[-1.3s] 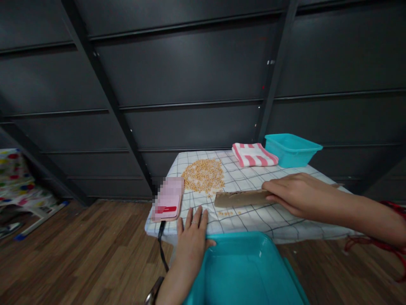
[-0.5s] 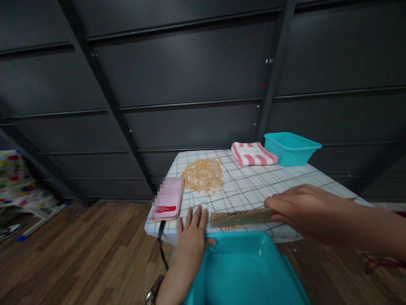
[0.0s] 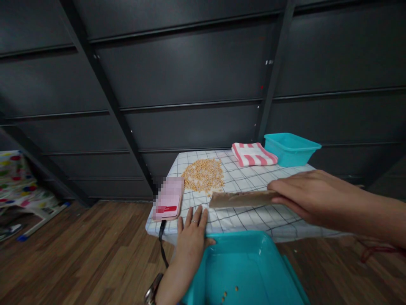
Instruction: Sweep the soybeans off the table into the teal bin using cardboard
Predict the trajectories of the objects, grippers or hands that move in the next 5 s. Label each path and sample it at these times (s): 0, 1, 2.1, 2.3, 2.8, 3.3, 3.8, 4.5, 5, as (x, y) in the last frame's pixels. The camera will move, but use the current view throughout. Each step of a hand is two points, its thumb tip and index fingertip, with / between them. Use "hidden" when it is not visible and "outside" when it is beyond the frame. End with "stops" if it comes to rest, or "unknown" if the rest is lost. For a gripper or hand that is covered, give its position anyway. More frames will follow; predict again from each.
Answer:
brown cardboard strip: (252, 198) (230, 184) (239, 197) (243, 200) (260, 220) (238, 181) (236, 183) (235, 190) (237, 194)
right hand: (277, 196)/(282, 204) (248, 182)/(242, 183) (254, 193)/(255, 195) (259, 196)/(261, 199) (284, 209)/(293, 220) (252, 179)/(251, 179) (251, 181)/(251, 182) (250, 185)/(251, 187) (252, 190)/(254, 192)

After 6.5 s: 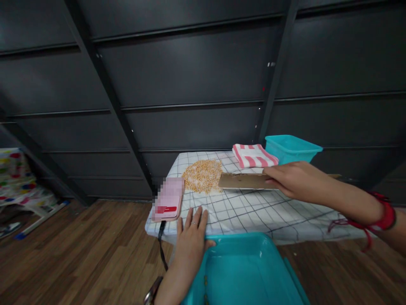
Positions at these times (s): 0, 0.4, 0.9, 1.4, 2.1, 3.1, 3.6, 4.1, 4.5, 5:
brown cardboard strip: (252, 181) (248, 184) (251, 183) (252, 179) (250, 189) (255, 195) (255, 197) (255, 194) (255, 195) (258, 213)
right hand: (270, 179)/(270, 181) (263, 180)/(264, 183) (266, 180)/(268, 182) (266, 177)/(266, 179) (266, 185)/(269, 189) (275, 191)/(276, 197) (276, 194)/(277, 199) (276, 191)/(277, 197) (278, 192)/(276, 199) (280, 207)/(286, 217)

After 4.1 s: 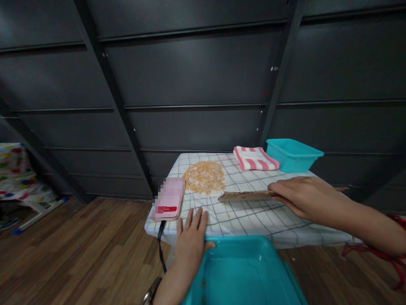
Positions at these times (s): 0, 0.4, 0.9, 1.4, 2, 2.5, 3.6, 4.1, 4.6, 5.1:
brown cardboard strip: (257, 196) (257, 197) (259, 216) (256, 190) (250, 181) (252, 183) (255, 183) (262, 194) (263, 197) (265, 200)
right hand: (278, 194)/(279, 200) (280, 195)/(278, 202) (282, 210)/(287, 220) (277, 188)/(275, 193) (264, 177)/(264, 180) (268, 180)/(267, 183) (272, 182)/(271, 184) (282, 191)/(282, 196) unknown

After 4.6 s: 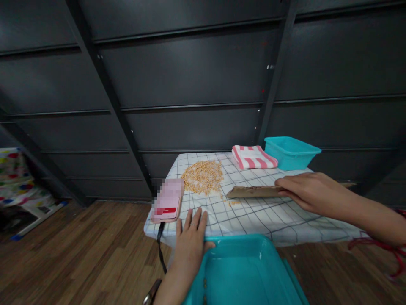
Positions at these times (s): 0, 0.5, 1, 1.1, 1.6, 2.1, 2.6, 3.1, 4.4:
brown cardboard strip: (261, 196) (262, 199) (263, 209) (262, 213) (257, 240) (254, 185) (252, 193) (251, 202) (261, 236)
left hand: (206, 239)/(205, 212) (207, 239)/(206, 212) (207, 239)/(206, 212) (206, 238)/(206, 212) (199, 234)/(207, 212) (207, 240)/(205, 212) unknown

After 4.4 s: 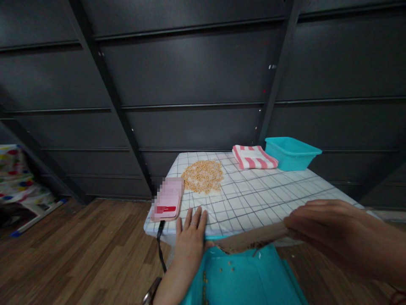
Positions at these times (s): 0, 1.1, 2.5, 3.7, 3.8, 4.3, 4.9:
brown cardboard strip: (261, 236) (230, 179) (240, 197) (246, 195) stops
left hand: (202, 235)/(206, 211) (208, 240)/(206, 211) (209, 241)/(206, 211) (206, 238)/(205, 211) stops
right hand: (298, 223)/(304, 240) (241, 176)/(241, 178) (254, 193)/(255, 197) (263, 192)/(264, 197) (264, 193)/(266, 200) (269, 192)/(264, 198) (269, 194)/(263, 200)

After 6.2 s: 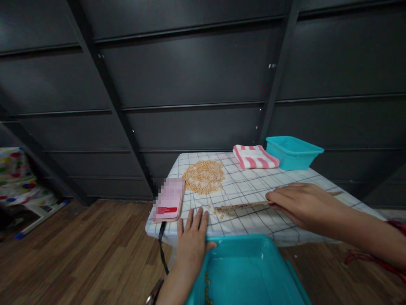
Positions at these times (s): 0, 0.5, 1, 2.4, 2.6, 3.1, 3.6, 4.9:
brown cardboard strip: (254, 205) (257, 216) (257, 215) (261, 221) (259, 216) (261, 223) (262, 235) (263, 208)
left hand: (208, 240)/(207, 212) (210, 240)/(207, 211) (209, 240)/(207, 211) (208, 239)/(207, 211) (207, 238)/(208, 212) (208, 238)/(207, 211) (203, 235)/(207, 212) (209, 239)/(207, 211)
right hand: (283, 199)/(275, 207) (294, 210)/(284, 222) (294, 209)/(283, 220) (300, 216)/(291, 228) (299, 212)/(290, 224) (301, 218)/(291, 229) (295, 221)/(297, 239) (295, 202)/(289, 211)

